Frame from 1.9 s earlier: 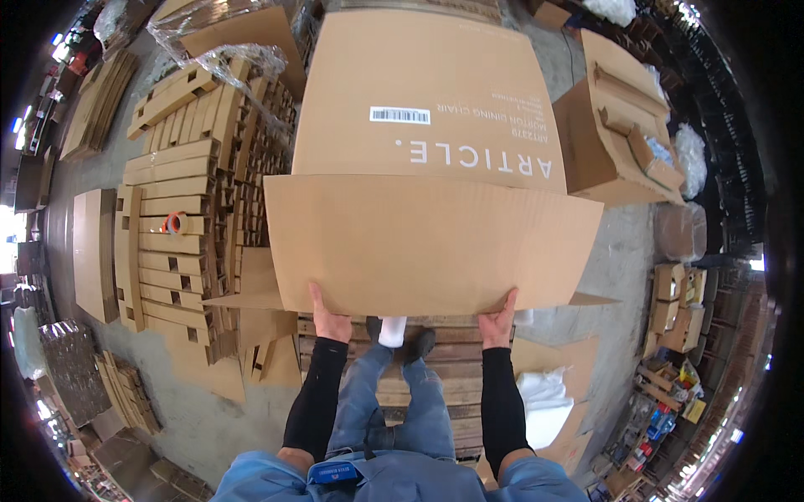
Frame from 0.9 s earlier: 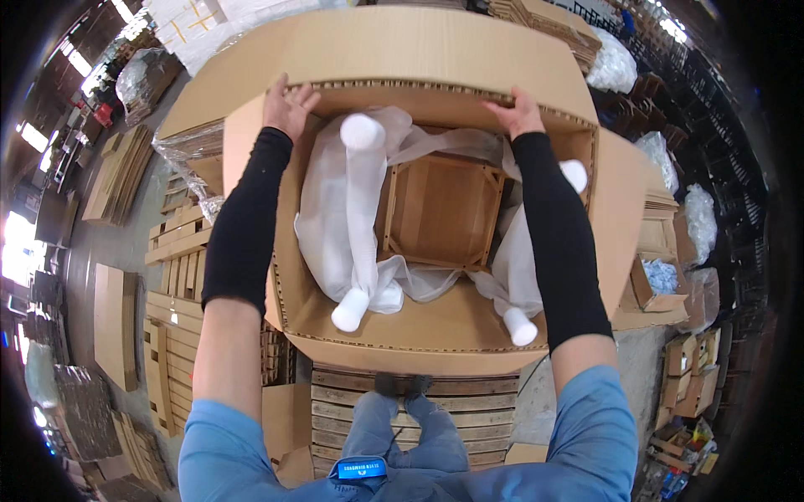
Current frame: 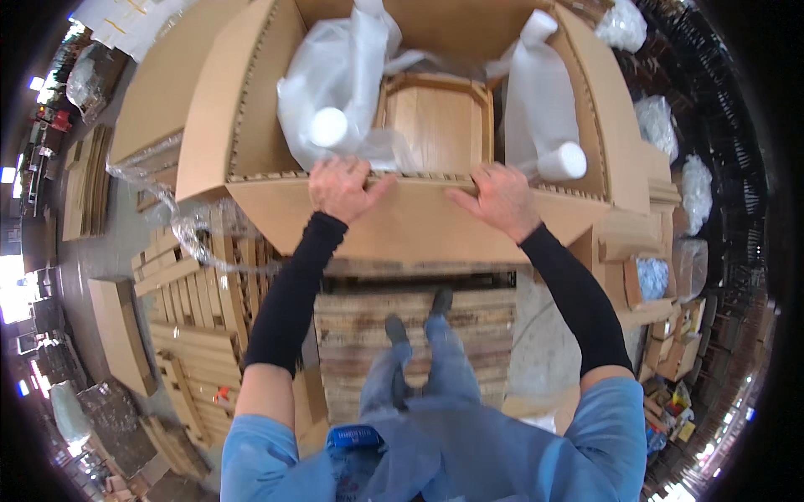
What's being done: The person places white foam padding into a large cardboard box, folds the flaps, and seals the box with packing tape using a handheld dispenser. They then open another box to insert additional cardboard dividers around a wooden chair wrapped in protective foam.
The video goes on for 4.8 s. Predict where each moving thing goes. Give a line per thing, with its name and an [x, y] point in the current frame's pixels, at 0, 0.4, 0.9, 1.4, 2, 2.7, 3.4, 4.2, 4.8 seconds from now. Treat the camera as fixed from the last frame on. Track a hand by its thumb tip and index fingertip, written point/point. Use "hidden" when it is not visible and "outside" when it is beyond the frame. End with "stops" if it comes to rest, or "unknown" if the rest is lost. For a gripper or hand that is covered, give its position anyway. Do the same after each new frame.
large cardboard box: [415, 125] [423, 129] [412, 139] [412, 139] [412, 139] [412, 139] [412, 139] [378, 95] [407, 101]
foam-wrapped wooden chair: [430, 119] [430, 119] [431, 121] [430, 123] [423, 149] [424, 125] [369, 89] [299, 129] [299, 129]
left hand: [393, 172]/[362, 176] [374, 182]/[350, 191] [347, 102]/[329, 85] [341, 154]/[335, 168] [341, 128]/[330, 125] [310, 122]/[300, 115] [325, 101]/[301, 99] [329, 277]/[316, 280] [338, 447]/[343, 451]
right hand: [455, 192]/[480, 179] [441, 209]/[466, 191] [472, 111]/[489, 111] [479, 141]/[492, 143] [478, 136]/[489, 140] [483, 138]/[496, 141] [445, 114]/[446, 107] [423, 173]/[410, 153] [252, 328]/[241, 313]

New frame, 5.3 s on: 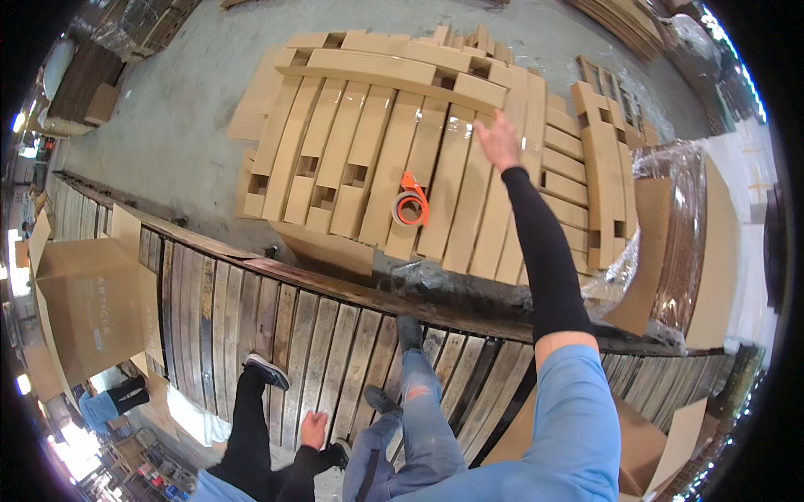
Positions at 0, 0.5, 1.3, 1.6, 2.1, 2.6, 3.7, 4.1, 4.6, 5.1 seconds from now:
long notched cardboard tube: [400, 50] [387, 53] [461, 206] [418, 368] [612, 485] outside outside outside outside outside
long notched cardboard tube: [389, 73] [376, 71] [387, 161] [448, 343] [575, 443] hidden outside outside outside outside
left hand: [324, 420]/[318, 419] [341, 463]/[340, 462] [345, 356]/[353, 345] [401, 352]/[420, 342] [520, 498]/[532, 459] outside outside outside outside outside
right hand: [473, 126]/[495, 113] [460, 82]/[472, 72] [490, 367]/[487, 340] [450, 499]/[459, 478] outside outside unknown

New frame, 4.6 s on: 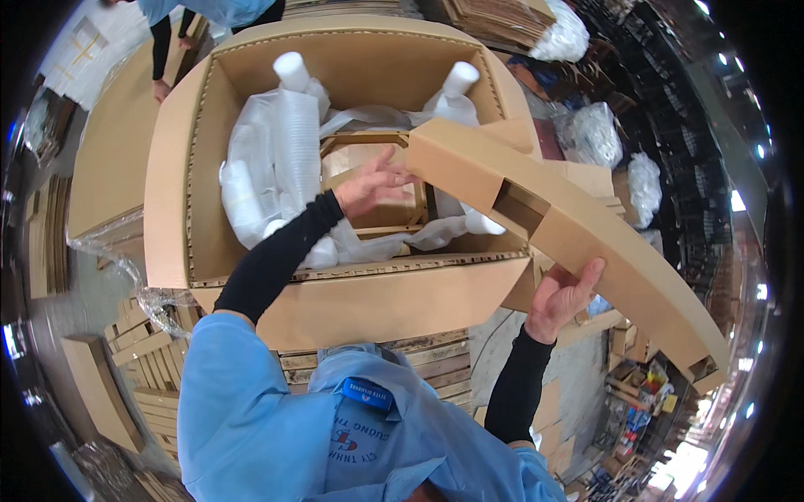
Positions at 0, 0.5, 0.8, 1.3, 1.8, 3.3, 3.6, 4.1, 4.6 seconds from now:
long notched cardboard tube: [584, 238] [467, 168] [392, 122] [372, 37] [308, 51] [389, 58] [387, 56] [386, 59] [408, 57]
left hand: [400, 174]/[408, 150] [373, 130]/[396, 109] [313, 72]/[361, 46] [242, 64]/[249, 72] [259, 46]/[242, 45] [299, 50]/[292, 53] [307, 46]/[295, 58] [317, 44]/[311, 50] [454, 54]/[449, 57]
right hand: [601, 265]/[604, 245] [487, 232]/[473, 207] [559, 216]/[541, 122] [381, 48]/[368, 20] [351, 46]/[316, 26] [368, 73]/[364, 52] [459, 71]/[444, 37] [460, 64]/[458, 34] [460, 73]/[459, 42]

